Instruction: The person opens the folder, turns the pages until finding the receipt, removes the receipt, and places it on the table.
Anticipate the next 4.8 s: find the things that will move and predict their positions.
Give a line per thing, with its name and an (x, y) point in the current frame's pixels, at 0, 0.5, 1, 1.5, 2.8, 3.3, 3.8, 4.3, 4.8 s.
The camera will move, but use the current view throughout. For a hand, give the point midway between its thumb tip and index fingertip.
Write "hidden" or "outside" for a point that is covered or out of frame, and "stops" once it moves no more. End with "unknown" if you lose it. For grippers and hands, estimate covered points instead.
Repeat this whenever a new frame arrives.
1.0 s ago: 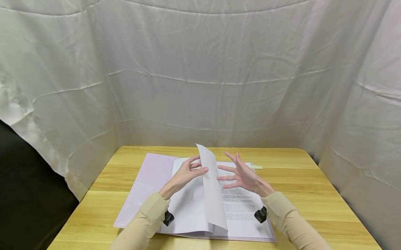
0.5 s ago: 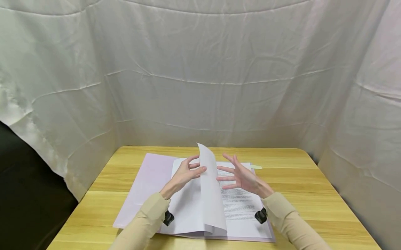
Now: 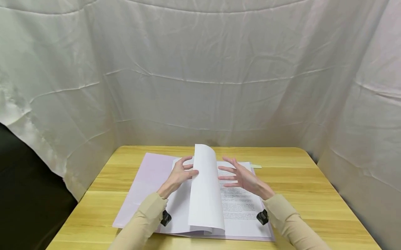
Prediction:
white printed page: (206, 187) (202, 189) (196, 191) (191, 192) (189, 195) stops
left hand: (196, 165) (190, 168) (184, 170) (178, 172) (176, 176) stops
right hand: (228, 159) (230, 163) (231, 166) (233, 175) (243, 164) stops

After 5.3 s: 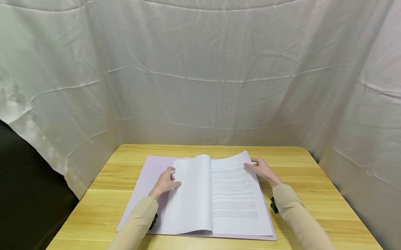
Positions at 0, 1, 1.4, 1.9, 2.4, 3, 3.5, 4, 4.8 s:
white printed page: (236, 193) (235, 191) (231, 188) (221, 188) (213, 188) (213, 188) (211, 187) (207, 186) (197, 191)
left hand: (179, 176) (180, 173) (184, 171) (193, 166) (202, 161) (204, 159) (202, 161) (197, 164) (183, 175)
right hand: (245, 163) (245, 161) (244, 156) (238, 155) (233, 155) (231, 157) (230, 159) (233, 163) (244, 188)

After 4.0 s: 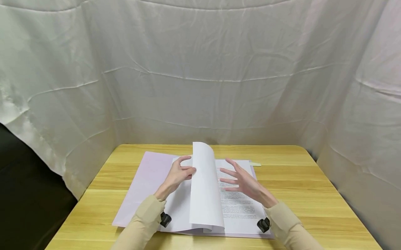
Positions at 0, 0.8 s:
white printed page: (206, 185) (195, 191)
left hand: (195, 164) (181, 175)
right hand: (230, 162) (242, 187)

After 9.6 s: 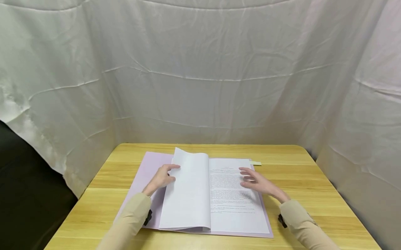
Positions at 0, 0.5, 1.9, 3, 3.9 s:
left hand: (178, 173) (178, 176) (183, 182) (189, 180) (189, 180)
right hand: (241, 176) (243, 177) (244, 160) stops

